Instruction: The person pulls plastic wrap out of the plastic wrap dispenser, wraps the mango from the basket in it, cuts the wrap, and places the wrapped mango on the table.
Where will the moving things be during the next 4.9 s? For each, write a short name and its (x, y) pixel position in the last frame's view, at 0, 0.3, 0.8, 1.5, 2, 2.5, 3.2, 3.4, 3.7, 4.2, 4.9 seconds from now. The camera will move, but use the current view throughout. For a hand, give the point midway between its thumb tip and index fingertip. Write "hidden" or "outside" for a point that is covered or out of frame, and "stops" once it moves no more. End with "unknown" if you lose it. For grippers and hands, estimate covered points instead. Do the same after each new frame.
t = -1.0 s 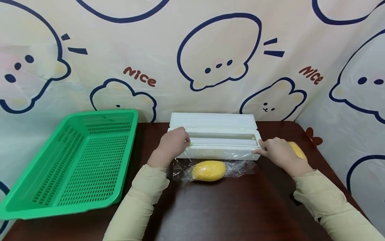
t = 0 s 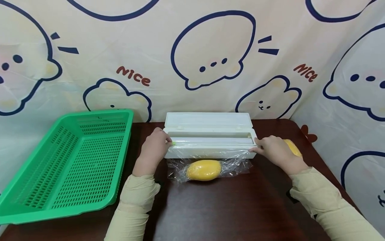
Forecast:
left hand: (166, 145) (163, 144) (159, 144) (161, 147) (161, 146) (176, 148) (176, 156) (175, 159) (176, 166) (183, 177) (180, 175)
right hand: (248, 145) (248, 145) (248, 145) (248, 144) (249, 145) (247, 145) (234, 159) (232, 155) (235, 161) (235, 162) (236, 171)

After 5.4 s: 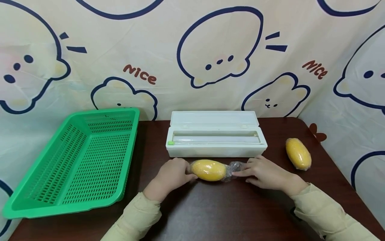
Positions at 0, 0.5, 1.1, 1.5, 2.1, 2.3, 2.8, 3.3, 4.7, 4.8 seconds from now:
sheet of clear plastic wrap: (215, 170) (217, 170) (208, 167) (209, 167) (211, 163) (212, 165) (209, 170) (209, 169) (211, 168) (212, 168)
left hand: (187, 178) (187, 173) (188, 173) (187, 174) (192, 165) (193, 161) (199, 163) stops
right hand: (236, 177) (236, 163) (210, 167) (212, 167) (214, 165) (214, 166) (210, 170) (204, 165) (213, 165) (212, 167)

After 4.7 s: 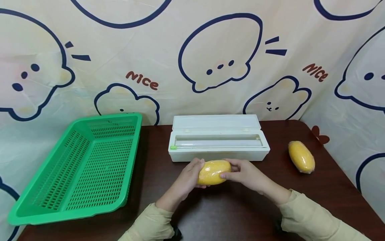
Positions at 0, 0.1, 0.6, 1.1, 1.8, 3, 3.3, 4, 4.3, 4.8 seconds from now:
yellow mango: (214, 172) (214, 172) (216, 174) (216, 174) (216, 179) stops
sheet of clear plastic wrap: (214, 172) (214, 172) (216, 174) (216, 174) (216, 179) stops
left hand: (202, 164) (202, 164) (205, 163) (209, 164) (212, 165) (208, 166) stops
right hand: (216, 169) (215, 170) (215, 173) (214, 166) (215, 167) (219, 180) stops

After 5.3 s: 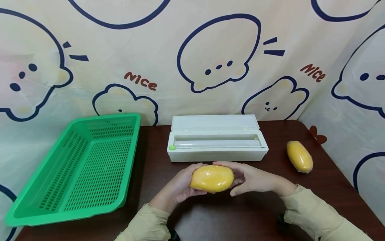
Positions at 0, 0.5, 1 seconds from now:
right hand: (217, 177) (210, 177) unknown

